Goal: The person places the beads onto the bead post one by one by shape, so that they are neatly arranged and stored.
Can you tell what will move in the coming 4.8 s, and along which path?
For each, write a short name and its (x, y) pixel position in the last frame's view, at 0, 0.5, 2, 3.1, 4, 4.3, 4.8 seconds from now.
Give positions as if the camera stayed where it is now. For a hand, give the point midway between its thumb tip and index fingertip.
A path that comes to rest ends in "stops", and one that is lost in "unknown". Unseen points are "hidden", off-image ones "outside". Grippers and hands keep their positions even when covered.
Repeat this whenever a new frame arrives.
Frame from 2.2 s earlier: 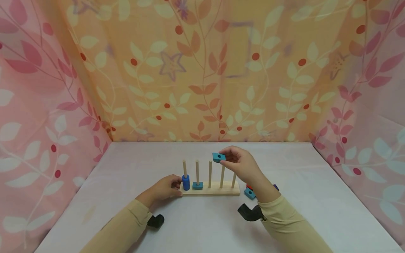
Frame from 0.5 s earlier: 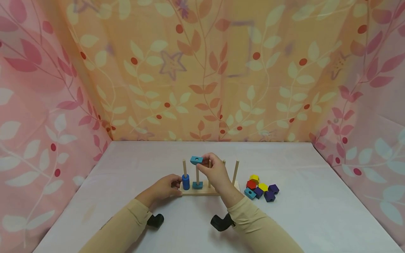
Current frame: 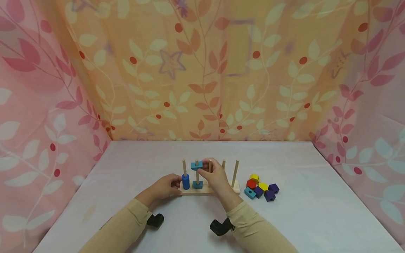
teal rectangular bead: (197, 165) (198, 178) stops
right hand: (198, 167) (199, 179) (201, 182) (226, 178) (253, 190) (250, 194) (251, 195)

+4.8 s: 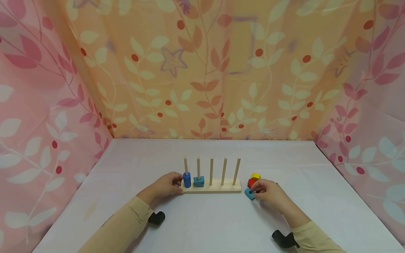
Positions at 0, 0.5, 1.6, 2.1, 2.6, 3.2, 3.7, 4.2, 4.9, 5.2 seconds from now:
teal rectangular bead: (250, 194) (247, 201) (245, 204) (238, 193) (220, 175) (203, 152) (198, 156) (198, 157) (198, 161) (198, 162)
right hand: (253, 194) (248, 200) (246, 207) (240, 194) (221, 175) (205, 153) (199, 155) (198, 156) (199, 163) (200, 164)

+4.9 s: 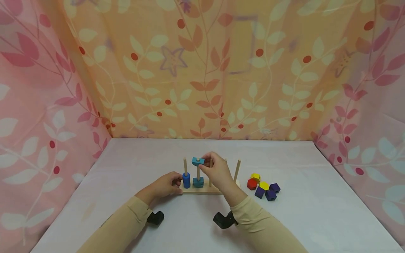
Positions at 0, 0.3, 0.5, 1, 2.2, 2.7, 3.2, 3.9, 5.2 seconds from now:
teal rectangular bead: (198, 162) (198, 163) (198, 165) (198, 175) stops
purple square bead: (259, 192) (259, 192) (259, 192) (259, 192) (259, 192) (259, 192) (259, 192) (259, 192) (256, 203)
right hand: (199, 163) (200, 164) (200, 166) (200, 175) (204, 176) (212, 181) (230, 181) (262, 182) (255, 206)

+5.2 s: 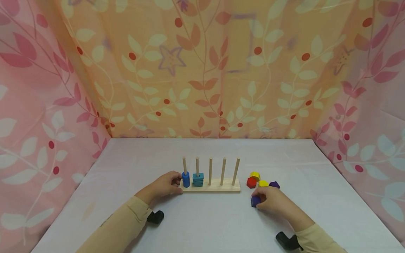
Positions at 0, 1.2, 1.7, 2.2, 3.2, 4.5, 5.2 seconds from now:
purple square bead: (256, 201) (250, 171) (230, 158) (213, 153) (211, 159) (210, 178) (210, 182)
right hand: (254, 204) (249, 174) (228, 160) (211, 155) (210, 160) (211, 180) (212, 182)

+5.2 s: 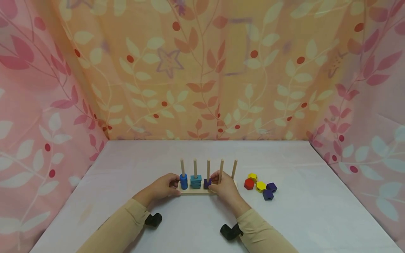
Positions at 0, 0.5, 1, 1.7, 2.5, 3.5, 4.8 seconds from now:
purple square bead: (268, 195) (268, 195) (268, 195) (268, 195) (268, 195) (269, 198) (246, 155)
right hand: (210, 183) (211, 181) (220, 175) (260, 176) (271, 192) (269, 199) (247, 155)

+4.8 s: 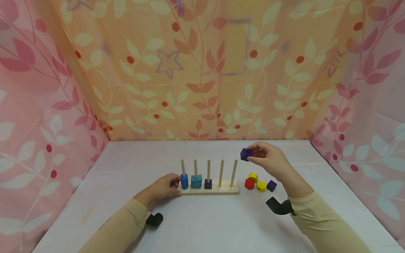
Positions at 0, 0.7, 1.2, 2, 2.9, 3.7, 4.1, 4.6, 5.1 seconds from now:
purple square bead: (246, 155) (213, 155) (211, 156) (209, 162) (209, 173) (208, 179) stops
right hand: (247, 155) (214, 155) (210, 156) (210, 161) (210, 174) (210, 180) (212, 178) (218, 178) (239, 178)

